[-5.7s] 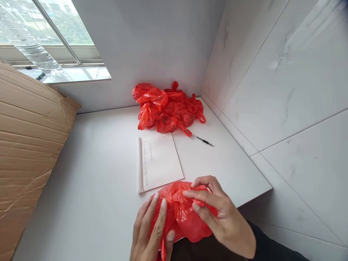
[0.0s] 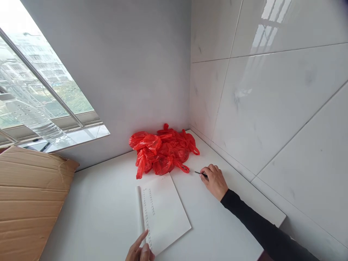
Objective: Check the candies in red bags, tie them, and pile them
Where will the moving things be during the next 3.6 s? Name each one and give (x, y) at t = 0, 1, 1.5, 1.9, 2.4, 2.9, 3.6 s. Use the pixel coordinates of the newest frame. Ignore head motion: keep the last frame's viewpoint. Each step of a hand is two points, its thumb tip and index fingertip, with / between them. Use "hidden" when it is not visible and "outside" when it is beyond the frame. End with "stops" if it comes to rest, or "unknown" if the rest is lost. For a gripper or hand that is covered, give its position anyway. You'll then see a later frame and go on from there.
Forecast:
red plastic bag of candies: (144, 161) (144, 161) (144, 157) (139, 161) (154, 203) (177, 236) (181, 248)
black and clear pen: (201, 173) (207, 168) (199, 175) (199, 175) (201, 176) stops
right hand: (202, 174)/(201, 174) (204, 168)/(210, 178) (196, 176)/(204, 184) (196, 176)/(205, 183) (198, 174)/(207, 184) (203, 217)/(190, 215) (208, 223)/(202, 225)

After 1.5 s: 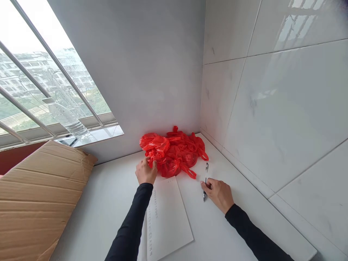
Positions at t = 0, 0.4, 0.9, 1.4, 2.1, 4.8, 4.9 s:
red plastic bag of candies: (152, 157) (147, 161) (156, 205) (176, 245) (179, 258) outside outside
left hand: (155, 160)/(151, 158) (142, 159)/(140, 159) (140, 218)/(139, 214) unknown
right hand: (202, 182)/(211, 192) (203, 182)/(212, 191) (205, 180)/(214, 192) (205, 230)/(192, 225) (210, 238)/(204, 239) outside outside

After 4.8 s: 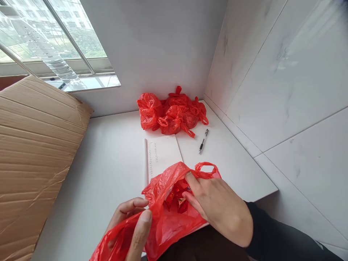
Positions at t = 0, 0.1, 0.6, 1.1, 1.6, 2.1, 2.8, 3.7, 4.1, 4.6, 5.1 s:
red plastic bag of candies: (170, 207) (166, 207) (153, 212) (155, 213) (151, 213) (149, 217) (151, 219) (157, 215) (164, 217) (170, 212) (172, 211)
right hand: (191, 193)/(189, 187) (194, 193)/(186, 193) (181, 189)/(176, 189) (178, 189)/(180, 188) (168, 202)/(162, 201) (177, 198)/(170, 194) (175, 196)/(168, 195) (182, 205)/(183, 198) (203, 194)/(204, 202) (202, 191)/(201, 197) (208, 198)/(210, 201)

